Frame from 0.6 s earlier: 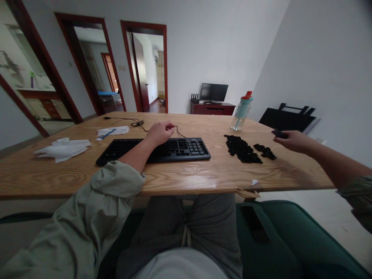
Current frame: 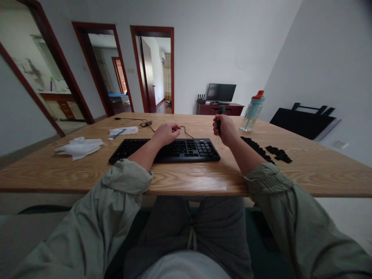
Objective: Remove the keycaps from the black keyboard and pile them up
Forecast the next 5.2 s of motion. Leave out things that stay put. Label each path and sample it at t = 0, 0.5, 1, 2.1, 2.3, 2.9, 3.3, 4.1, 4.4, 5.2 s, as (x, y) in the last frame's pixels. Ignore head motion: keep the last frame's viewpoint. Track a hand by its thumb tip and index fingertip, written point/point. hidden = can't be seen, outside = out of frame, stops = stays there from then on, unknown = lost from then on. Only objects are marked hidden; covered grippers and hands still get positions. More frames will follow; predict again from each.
black stick-shaped prying tool: (220, 119) (228, 118) (216, 121) (216, 124) (216, 125) (216, 124) (216, 125) (216, 125) (214, 125) (224, 128)
left hand: (180, 131)/(180, 131) (181, 133)/(181, 134) (206, 142)/(204, 132) (200, 137)/(201, 135) (198, 136)/(200, 136) (204, 145)/(204, 140) (206, 145)/(206, 141) (202, 143)/(205, 138) (199, 141)/(203, 136) (184, 135)/(186, 132)
right hand: (215, 114)/(215, 119) (227, 110)/(224, 121) (218, 111)/(211, 125) (217, 113)/(213, 128) (217, 114)/(213, 129) (218, 114)/(213, 130) (216, 115)/(212, 130) (215, 115)/(211, 130) (203, 125)/(205, 133) (211, 135)/(215, 133)

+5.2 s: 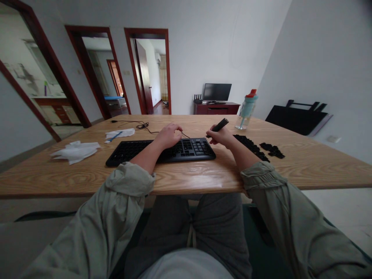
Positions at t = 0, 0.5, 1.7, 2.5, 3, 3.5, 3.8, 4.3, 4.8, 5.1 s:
black stick-shaped prying tool: (219, 127) (217, 128) (218, 130) (220, 130) (218, 131) (219, 130) (219, 133) stops
left hand: (180, 135)/(182, 132) (191, 139)/(193, 139) (201, 141)/(201, 144) stops

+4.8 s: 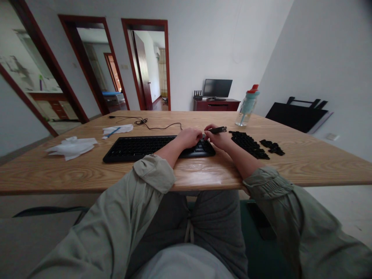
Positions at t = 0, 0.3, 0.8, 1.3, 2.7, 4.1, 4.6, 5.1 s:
black stick-shaped prying tool: (217, 130) (216, 131) (219, 128) (218, 130) (218, 137) (225, 136) (218, 142) (218, 141)
left hand: (199, 138)/(201, 140) (200, 138)/(201, 140) (199, 137)/(201, 139) (200, 137)/(201, 140) (201, 139)/(200, 142) (193, 147)/(196, 145) (192, 150)/(193, 150) (193, 149)/(197, 150)
right hand: (205, 132)/(205, 132) (206, 133)/(204, 132) (206, 131)/(206, 131) (206, 132)/(205, 132) (206, 137)/(205, 137) (207, 141)/(206, 140) (202, 145)/(202, 143) (202, 144)/(202, 143)

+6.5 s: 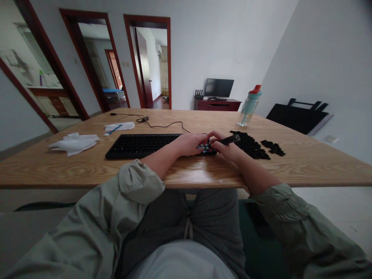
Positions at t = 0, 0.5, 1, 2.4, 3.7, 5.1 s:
black stick-shaped prying tool: (226, 141) (222, 135) (212, 132) (210, 127) (207, 128) (215, 135)
left hand: (204, 149)/(206, 145) (203, 149)/(204, 146) (203, 147)/(204, 143) (220, 127)/(211, 131) (217, 128)/(208, 133) (225, 140)/(215, 140)
right hand: (212, 145)/(208, 142) (205, 142)/(208, 139) (204, 144)/(205, 140) (200, 156)/(197, 138) (206, 147)/(204, 148) (207, 149)/(207, 149)

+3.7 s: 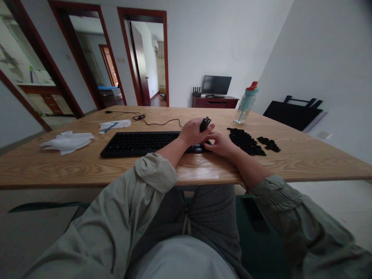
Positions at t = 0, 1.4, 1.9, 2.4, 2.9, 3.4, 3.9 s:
black stick-shaped prying tool: (204, 126) (211, 132) (204, 124) (204, 123) (201, 124) stops
left hand: (213, 125)/(205, 130) (221, 137)/(212, 137) (214, 127)/(205, 133) (213, 131)/(204, 130) (207, 129)/(205, 131) (209, 133)/(204, 125) (194, 148)/(193, 146)
right hand: (203, 144)/(201, 145) (204, 147)/(204, 147) (203, 145)/(200, 147) (201, 144)/(198, 145) (204, 139)/(202, 124) (202, 138)/(198, 126) (199, 137)/(195, 133)

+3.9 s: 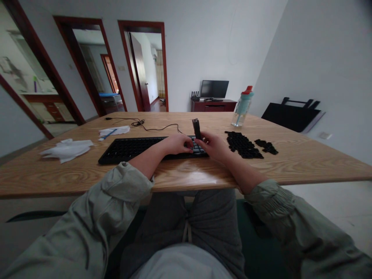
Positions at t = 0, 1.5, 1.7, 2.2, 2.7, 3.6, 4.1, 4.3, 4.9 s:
black stick-shaped prying tool: (197, 130) (192, 137) (194, 138) (195, 137) (203, 130) (207, 129) (204, 133) (203, 137) (202, 138)
right hand: (196, 141)/(193, 138) (192, 146)/(193, 145) (194, 146)/(194, 145) (194, 144)/(192, 146) (203, 138)/(203, 140) (205, 137)/(203, 139) (203, 144)/(202, 144) (202, 148)/(200, 147) (201, 148)/(200, 149)

